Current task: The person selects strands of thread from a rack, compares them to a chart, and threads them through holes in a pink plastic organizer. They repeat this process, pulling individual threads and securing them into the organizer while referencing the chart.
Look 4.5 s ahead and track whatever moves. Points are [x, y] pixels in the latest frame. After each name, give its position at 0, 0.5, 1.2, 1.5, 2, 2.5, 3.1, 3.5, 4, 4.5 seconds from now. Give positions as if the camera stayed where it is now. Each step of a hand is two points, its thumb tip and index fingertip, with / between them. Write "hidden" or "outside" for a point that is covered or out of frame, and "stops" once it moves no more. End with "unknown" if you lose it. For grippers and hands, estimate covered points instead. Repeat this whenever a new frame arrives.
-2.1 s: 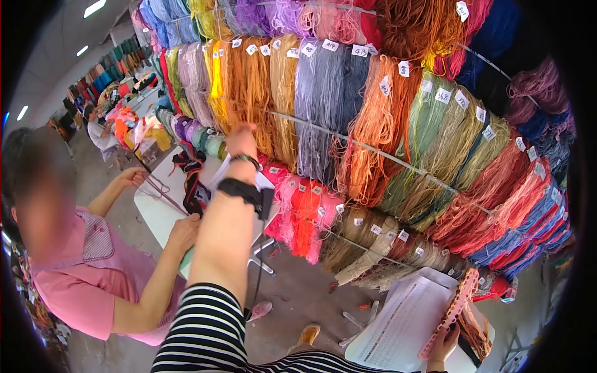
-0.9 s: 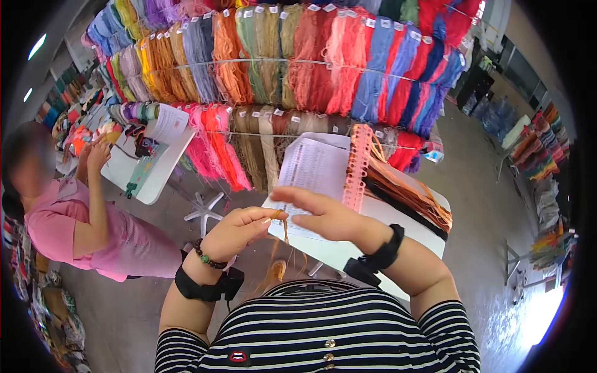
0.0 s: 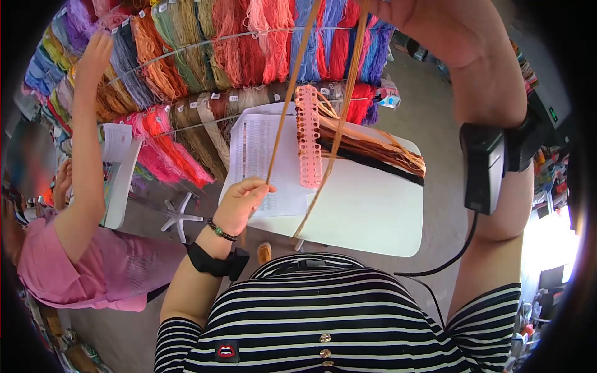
golden-brown thread bunch: [347, 93] [419, 164] [373, 175] [373, 173] [371, 175] [368, 175] [366, 172] [295, 160] [240, 170] [254, 155]
left hand: [264, 188]/[272, 190] [288, 175]/[293, 176] [300, 157]/[298, 148] [303, 155]/[300, 145] [287, 156]/[284, 148] [290, 149]/[286, 143] [304, 163]/[310, 143] [272, 149]/[274, 136] [152, 182]/[160, 179] [210, 190]/[207, 182]
right hand: outside [471, 55]/[465, 48] [309, 154]/[309, 164] [309, 151]/[312, 160] [308, 153]/[313, 155] [311, 155]/[315, 155] [317, 151]/[319, 151] [315, 155]/[318, 160] [321, 152]/[325, 155] [314, 147]/[318, 147]

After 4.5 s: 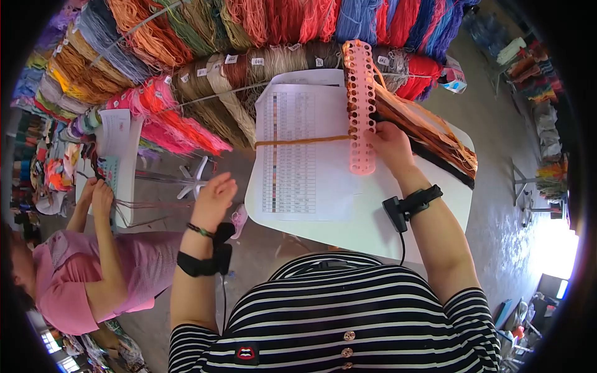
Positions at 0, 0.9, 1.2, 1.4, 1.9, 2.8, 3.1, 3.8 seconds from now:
pink plastic thread organizer: [360, 106] [360, 106] [360, 106] [361, 107] [361, 106] [368, 72] outside hidden
printed paper chart sheets: [303, 149] [303, 149] [303, 149] [303, 149] [303, 149] [300, 152] [290, 154] [113, 171]
golden-brown thread bunch: [289, 142] [289, 142] [289, 142] [289, 142] [289, 142] [262, 130] [132, 145] [49, 171]
left hand: [233, 188]/[228, 174] [274, 190]/[280, 174] [275, 187]/[283, 167] [275, 187]/[283, 167] [274, 185]/[285, 164] [267, 170]/[240, 139] [260, 161]/[259, 159] [101, 197]/[101, 189]
right hand: [367, 133]/[371, 132] [367, 134]/[371, 133] [367, 133]/[370, 133] [367, 134]/[370, 133] [367, 134]/[370, 133] [382, 102]/[385, 102] outside unknown

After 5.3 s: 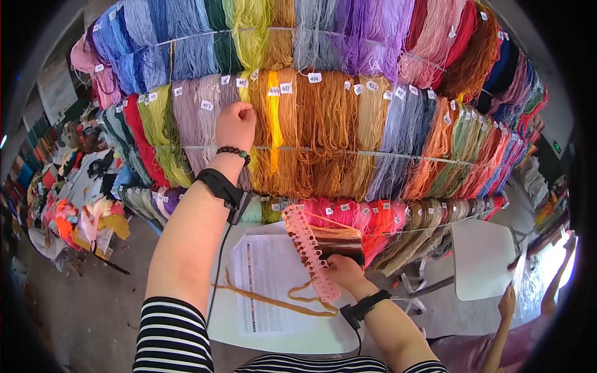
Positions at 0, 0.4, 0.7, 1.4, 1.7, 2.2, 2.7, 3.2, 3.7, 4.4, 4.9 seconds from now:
golden-yellow thread bunch: hidden hidden hidden hidden hidden hidden hidden hidden [201, 159] [173, 168] [231, 118]
left hand: [250, 110]/[249, 109] [258, 101]/[255, 100] [248, 104]/[246, 102] [251, 108]/[247, 110] [247, 106]/[248, 110] [250, 148]/[245, 144] [259, 107]/[255, 106] [243, 105]/[246, 106] [136, 223]/[137, 224] [87, 258]/[91, 251] [181, 135]/[190, 132]
right hand: [325, 270]/[329, 264] [324, 270]/[329, 263] [325, 269]/[329, 262] [325, 270]/[329, 264] [326, 270]/[329, 263] [326, 270]/[329, 263] [326, 270]/[329, 264] [326, 270]/[330, 264] [327, 270]/[331, 263] [260, 126]/[261, 123] [258, 112]/[260, 112]

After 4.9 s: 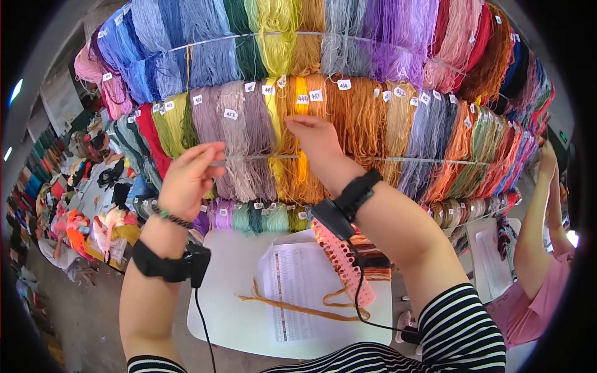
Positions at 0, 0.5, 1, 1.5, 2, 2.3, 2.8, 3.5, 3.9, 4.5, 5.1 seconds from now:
golden-yellow thread bunch: [261, 129] [289, 130] [287, 137] [292, 142] [294, 114] [295, 113] [290, 114] [289, 120] [282, 120] [282, 123] [290, 121]
left hand: [211, 148]/[219, 145] [288, 116]/[290, 122] [270, 114]/[273, 118] [295, 149]/[299, 150] [288, 110]/[283, 109] [291, 110]/[284, 109] [281, 113]/[281, 113] [272, 118]/[275, 119] [274, 120]/[277, 120] [273, 120]/[276, 119] [286, 118]/[287, 117]
right hand: [288, 121]/[288, 120] [292, 132]/[286, 131] [303, 150]/[297, 155] [301, 120]/[292, 111] [308, 113]/[301, 108] [308, 114]/[302, 109] unknown

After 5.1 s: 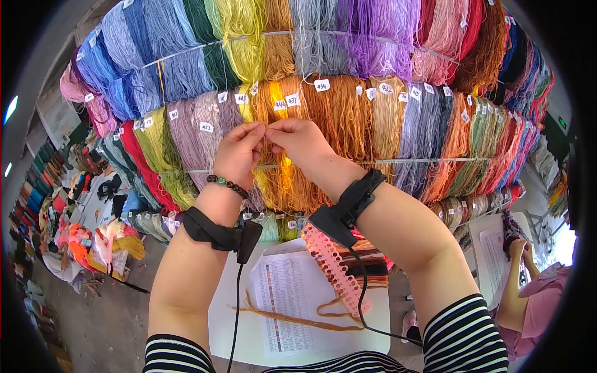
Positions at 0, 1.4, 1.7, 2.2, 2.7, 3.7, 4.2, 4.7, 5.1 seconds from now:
golden-yellow thread bunch: [265, 131] [258, 136] [235, 180] [168, 335] [186, 355] [297, 360] [446, 301] [349, 345] [409, 323]
left hand: [260, 127]/[262, 126] [256, 147]/[263, 150] [212, 226]/[217, 233] [128, 352]/[130, 355] [186, 361]/[176, 333] [282, 358]/[289, 357] [291, 334]/[292, 324] [346, 349]/[350, 351] [348, 321]/[352, 321]
right hand: [267, 131]/[264, 133] [260, 107]/[256, 100] [260, 94]/[254, 91] [252, 112]/[249, 110] [195, 358]/[192, 348] outside unknown

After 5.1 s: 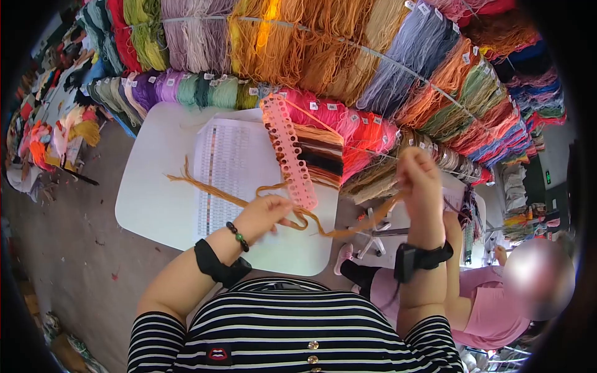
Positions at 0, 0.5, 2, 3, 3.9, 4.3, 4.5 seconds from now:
pink plastic thread organizer: [290, 151] [287, 148] [287, 155] [308, 170] [522, 125] [323, 105] [281, 138]
golden-brown thread bunch: [238, 201] [238, 201] [238, 201] [238, 201] [371, 204] [260, 215] [279, 229]
golden-yellow thread bunch: [364, 224] [290, 184] [277, 190] [262, 206] [282, 121] [244, 163] [245, 167]
left hand: [290, 208]/[294, 211] [287, 184]/[285, 183] [270, 187]/[267, 173] [213, 203]/[214, 196] [207, 221]/[207, 201] [197, 226]/[198, 205] [185, 225]/[186, 203]
right hand: [404, 161]/[401, 160] [298, 178]/[298, 181] [293, 182]/[293, 183] [316, 183]/[313, 175] unknown

